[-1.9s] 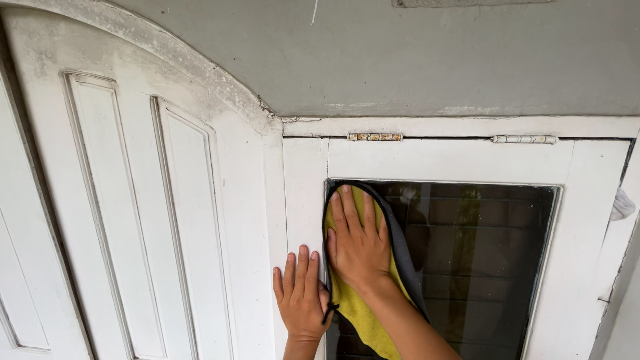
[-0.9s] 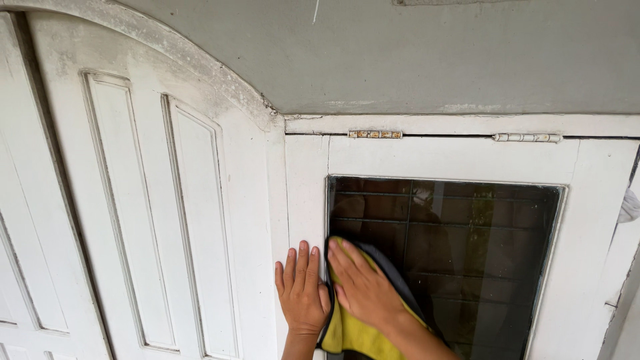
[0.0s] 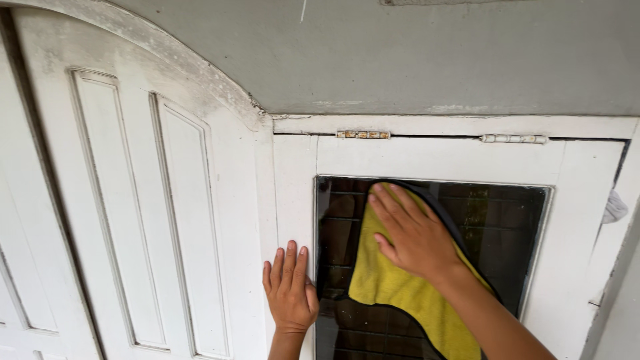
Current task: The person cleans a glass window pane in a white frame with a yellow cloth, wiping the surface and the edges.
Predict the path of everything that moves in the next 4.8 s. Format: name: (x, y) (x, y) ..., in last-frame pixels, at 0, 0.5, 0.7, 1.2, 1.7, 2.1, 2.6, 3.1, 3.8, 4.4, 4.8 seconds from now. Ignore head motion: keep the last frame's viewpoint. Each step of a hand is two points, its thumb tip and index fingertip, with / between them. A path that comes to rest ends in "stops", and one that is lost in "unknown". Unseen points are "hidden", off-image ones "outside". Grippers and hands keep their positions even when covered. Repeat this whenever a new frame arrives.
yellow and grey cloth: (415, 272) (491, 290) (443, 283) (360, 296) (492, 320) (486, 320) (441, 306) (362, 293) (470, 322) (405, 323) (356, 341)
right hand: (375, 236)/(374, 194) (489, 228)/(487, 200) (442, 232)/(433, 198) (328, 265)/(328, 230) (461, 275)/(477, 240) (480, 275)/(476, 245) (441, 263)/(434, 227) (325, 257)/(329, 223) (442, 279)/(458, 243) (406, 278)/(400, 253) (328, 302)/(336, 275)

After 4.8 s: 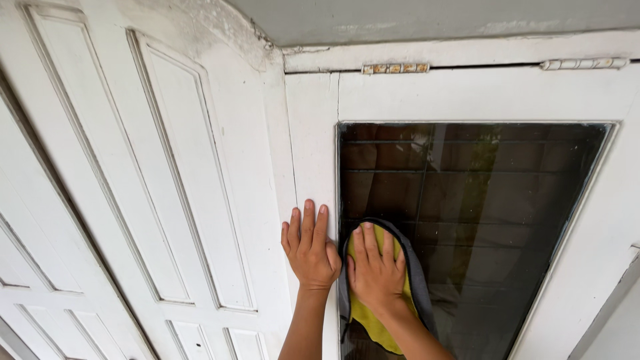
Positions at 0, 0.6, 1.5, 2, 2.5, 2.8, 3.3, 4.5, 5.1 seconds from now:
yellow and grey cloth: (382, 290) (386, 317) (564, 316) (566, 299) (555, 314) (540, 332) (588, 252) (573, 258) (538, 295)
left hand: (322, 238)/(323, 205) (320, 238)/(322, 206) (314, 237)/(310, 207) (361, 249)/(353, 220) (453, 279)/(456, 250) (469, 279)/(474, 249) (469, 274)/(481, 245) (485, 255)/(495, 203) (480, 186)/(480, 131)
right hand: (351, 255)/(359, 229) (358, 299)/(348, 273) (558, 274)/(571, 246) (561, 256)/(572, 219) (554, 270)/(558, 235) (530, 298)/(537, 266) (582, 211)/(579, 163) (579, 209)/(598, 166) (536, 268)/(546, 242)

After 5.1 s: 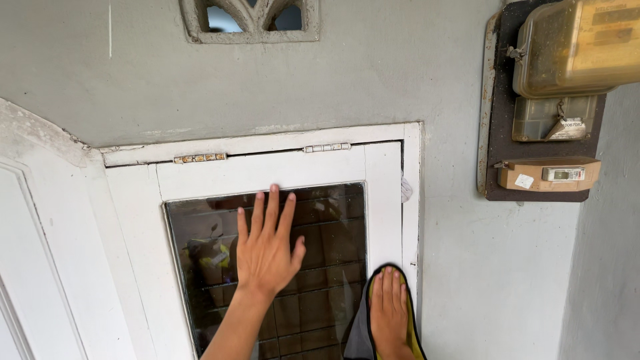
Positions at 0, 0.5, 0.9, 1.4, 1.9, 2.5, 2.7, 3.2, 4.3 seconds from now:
yellow and grey cloth: (384, 320) (383, 294) (378, 235) (354, 241) (380, 265) (388, 328) (388, 331) (376, 347) outside
left hand: (299, 237)/(289, 195) (295, 208)/(287, 175) (291, 205)/(290, 175) (300, 209)/(287, 175) (304, 208)/(285, 173) (312, 211)/(287, 171) (312, 243)/(296, 210) outside/(335, 348) outside
right hand: (381, 297)/(381, 273) (387, 255)/(381, 223) (375, 186)/(371, 150) (342, 191)/(349, 157) (384, 216)/(375, 183) (394, 294)/(390, 268) (392, 302)/(388, 277) (373, 324)/(367, 287) outside

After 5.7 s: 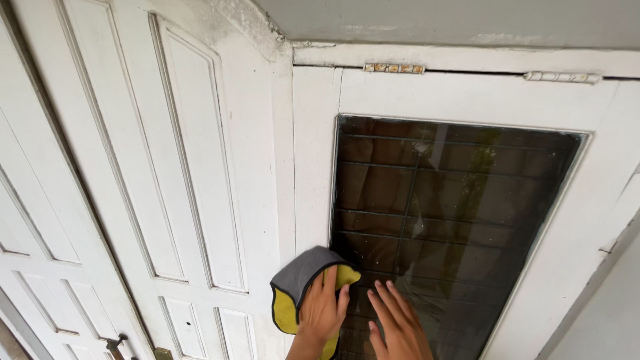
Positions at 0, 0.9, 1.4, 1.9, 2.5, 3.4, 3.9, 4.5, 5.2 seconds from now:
yellow and grey cloth: (310, 298) (304, 286) (303, 293) (302, 310) (296, 347) (309, 308) (338, 313) (329, 291) (336, 293)
left hand: (345, 288)/(332, 264) (335, 261)/(328, 240) (335, 271)/(322, 249) (328, 283)/(325, 264) (326, 326)/(326, 302) (317, 299)/(316, 284) (309, 296)/(306, 276) (309, 294)/(298, 274) (315, 303)/(306, 280)
right hand: (373, 324)/(371, 291) (351, 298)/(350, 272) (349, 290)/(349, 266) (359, 305)/(359, 283) (344, 341)/(347, 318) (324, 282)/(327, 261) (319, 272)/(328, 250) (314, 255)/(321, 233) (317, 259)/(312, 236)

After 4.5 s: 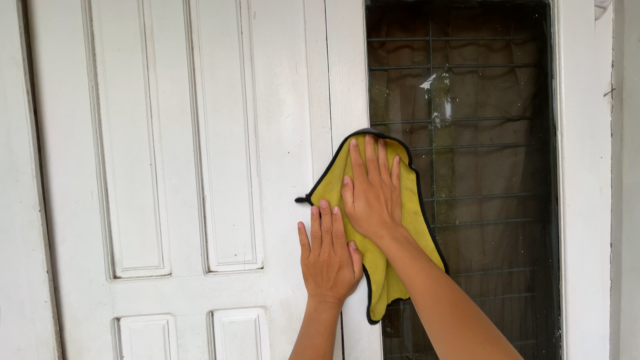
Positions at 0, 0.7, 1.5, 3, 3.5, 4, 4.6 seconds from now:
yellow and grey cloth: (375, 222) (388, 212) (403, 247) (412, 216) (370, 198) (377, 244) (368, 227)
left hand: (348, 242)/(334, 207) (360, 247)/(346, 209) (359, 251)/(346, 210) (354, 244)/(336, 207) (345, 243)/(318, 210) (349, 250)/(335, 210) (342, 242)/(328, 219)
right hand: (350, 177)/(356, 141) (356, 174)/(350, 138) (357, 215)/(349, 177) (367, 197)/(375, 136) (329, 162)/(329, 123) (338, 212)/(327, 177) (341, 183)/(345, 148)

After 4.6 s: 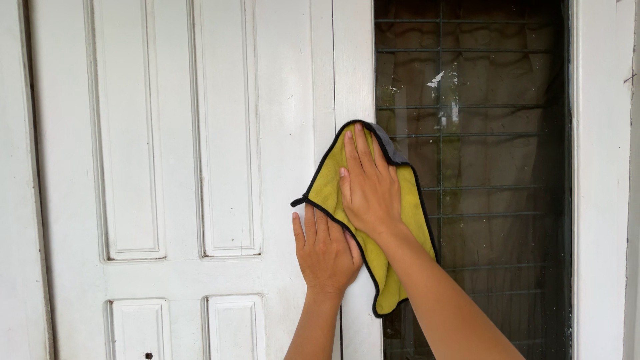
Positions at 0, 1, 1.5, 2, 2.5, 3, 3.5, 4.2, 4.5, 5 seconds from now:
yellow and grey cloth: (372, 215) (416, 276) (415, 202) (421, 277) (420, 247) (415, 239) (415, 266) (379, 237) (385, 265) (381, 235)
left hand: (344, 230)/(330, 207) (359, 233)/(330, 196) (351, 231)/(333, 196) (346, 232)/(332, 197) (345, 232)/(331, 196) (345, 232)/(332, 198) (344, 231)/(332, 197) (334, 221)/(327, 195) (340, 219)/(331, 195) (340, 222)/(330, 193)
right hand: (344, 169)/(349, 132) (388, 206)/(397, 184) (382, 146)/(383, 114) (386, 227)/(384, 193) (386, 196)/(386, 161) (386, 182)/(387, 148) (383, 212)/(392, 176) (341, 189)/(334, 154) (350, 213)/(342, 183) (341, 190)/(334, 158)

